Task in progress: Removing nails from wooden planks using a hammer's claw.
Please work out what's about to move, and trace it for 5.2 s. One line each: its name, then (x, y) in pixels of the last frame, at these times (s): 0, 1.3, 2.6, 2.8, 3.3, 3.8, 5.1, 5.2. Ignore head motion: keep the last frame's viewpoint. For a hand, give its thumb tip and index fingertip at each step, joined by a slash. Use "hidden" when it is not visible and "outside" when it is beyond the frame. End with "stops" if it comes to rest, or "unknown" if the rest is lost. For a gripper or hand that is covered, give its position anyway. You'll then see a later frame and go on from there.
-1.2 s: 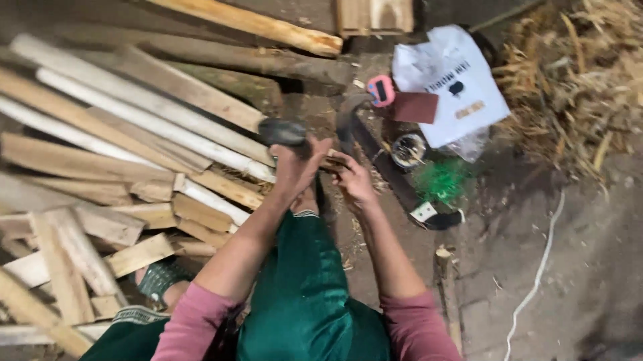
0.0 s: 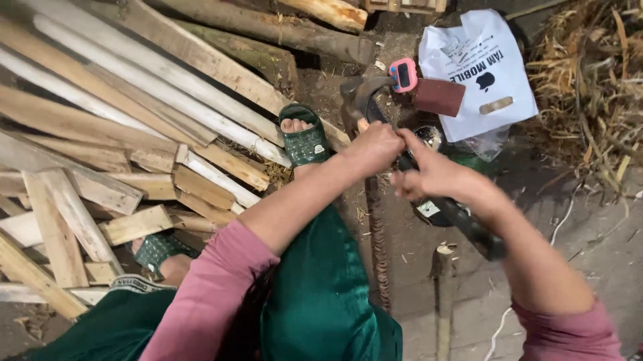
claw hammer with black and orange handle: (414, 165) (368, 185) (367, 192) (368, 192) (373, 183) (371, 174) (330, 131) (340, 134)
long flat wooden plank: (226, 68) (226, 68) (226, 68) (226, 68) (222, 74) (224, 73) (234, 86) (234, 86)
left hand: (385, 159)/(389, 155) (304, 134)/(304, 113) (325, 125)/(329, 114) (317, 107)/(331, 97) (269, 95)/(275, 80) (282, 108)/(273, 82) (319, 150)/(334, 111) (322, 137)/(333, 124)
right hand: (395, 182)/(401, 133) (367, 202)/(366, 167) (381, 239)/(385, 210) (384, 246)/(389, 213) (390, 240)/(390, 203) (395, 233)/(399, 204) (337, 118)/(309, 94) (401, 106)/(365, 94)

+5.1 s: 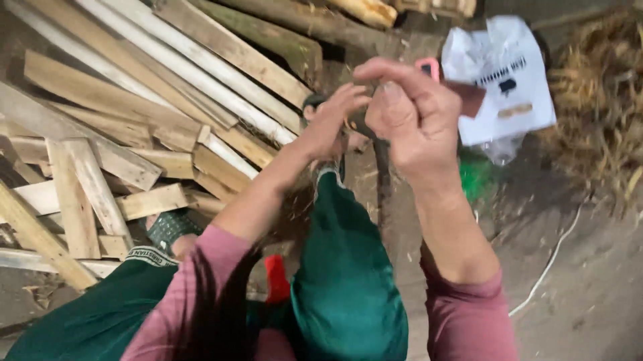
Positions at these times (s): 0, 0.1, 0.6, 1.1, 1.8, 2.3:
claw hammer with black and orange handle: (367, 115) (375, 120) (338, 119) (320, 87) (330, 94) (369, 190)
left hand: (344, 138)/(364, 101) (349, 126)/(362, 114) (365, 128)/(368, 116) (362, 85)/(365, 83) (363, 90)/(367, 84) (380, 193)/(388, 192)
right hand: (399, 91)/(369, 69) (455, 87)/(418, 76) (324, 179)/(328, 141) (349, 155)/(345, 155) (413, 161)/(413, 152) (375, 196)/(373, 166)

